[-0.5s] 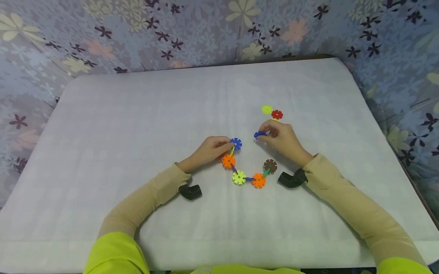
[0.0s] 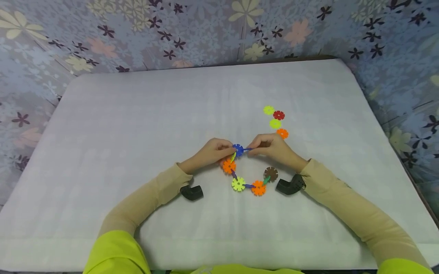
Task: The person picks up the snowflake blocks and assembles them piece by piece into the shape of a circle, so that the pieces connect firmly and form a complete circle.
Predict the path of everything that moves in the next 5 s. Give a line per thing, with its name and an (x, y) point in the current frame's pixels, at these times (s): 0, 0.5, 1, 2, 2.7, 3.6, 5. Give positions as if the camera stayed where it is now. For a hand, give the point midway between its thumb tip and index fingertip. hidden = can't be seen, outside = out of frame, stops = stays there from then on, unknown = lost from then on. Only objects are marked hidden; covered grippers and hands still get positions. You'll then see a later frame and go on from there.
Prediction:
multicolored snowflake block chain: (238, 184) (236, 186) (236, 183) (236, 182) (243, 178) (242, 179) (247, 196)
blue snowflake block: (247, 149) (246, 150) (247, 145) (246, 143) (246, 140) (245, 142) (234, 160)
yellow-green snowflake block: (276, 124) (276, 124) (276, 124) (275, 125) (273, 134) (254, 142) (240, 155)
right hand: (254, 152) (254, 153) (254, 147) (271, 130) (277, 132) (260, 142) (264, 127)

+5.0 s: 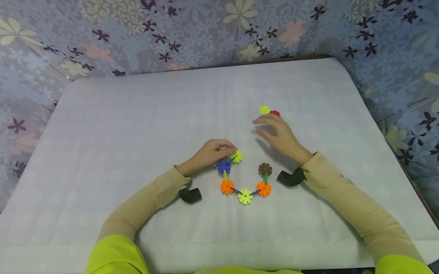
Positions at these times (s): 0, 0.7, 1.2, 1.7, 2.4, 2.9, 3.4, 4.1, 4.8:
multicolored snowflake block chain: (245, 197) (245, 196) (251, 185) stops
blue snowflake block: (230, 161) (230, 159) (231, 152) stops
yellow-green snowflake block: (237, 156) (236, 153) (235, 145) (234, 146) (234, 148) (232, 145) stops
red snowflake block: (275, 113) (275, 113) (265, 128) (244, 145) (243, 146) (240, 142) stops
yellow-green snowflake block: (265, 110) (265, 110) (265, 110) (265, 110) (265, 110) (262, 111) (257, 128) (251, 138) (250, 140)
left hand: (241, 151) (238, 153) (236, 147) stops
right hand: (260, 127) (274, 123) (270, 130) (252, 148) (250, 149) (262, 125) (266, 130) (258, 135) (257, 139)

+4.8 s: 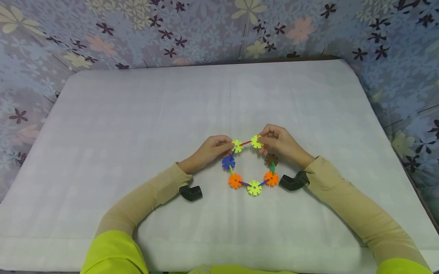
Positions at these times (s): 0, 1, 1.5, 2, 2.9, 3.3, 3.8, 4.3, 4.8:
blue snowflake block: (233, 154) (230, 157) (225, 169) stops
yellow-green snowflake block: (237, 146) (235, 149) (226, 159) (226, 158) (224, 159) stops
red snowflake block: (246, 143) (242, 145) (234, 153) (233, 150) (231, 151) stops
yellow-green snowflake block: (257, 142) (250, 142) (241, 149) (240, 145) stops
orange snowflake block: (288, 139) (288, 139) (286, 137) (254, 142) (251, 146) (250, 147) stops
right hand: (263, 140) (255, 140) (286, 138) (261, 142) (259, 151) (259, 152) (258, 153) (256, 153) (254, 152)

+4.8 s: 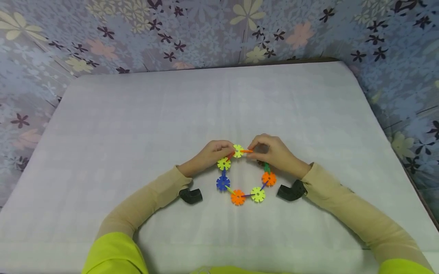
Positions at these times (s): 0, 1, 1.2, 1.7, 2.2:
multicolored snowflake block chain: (258, 195) (259, 190) (258, 190) (260, 187) (258, 183)
right hand: (254, 155) (260, 151) (260, 151) (258, 147) (254, 145)

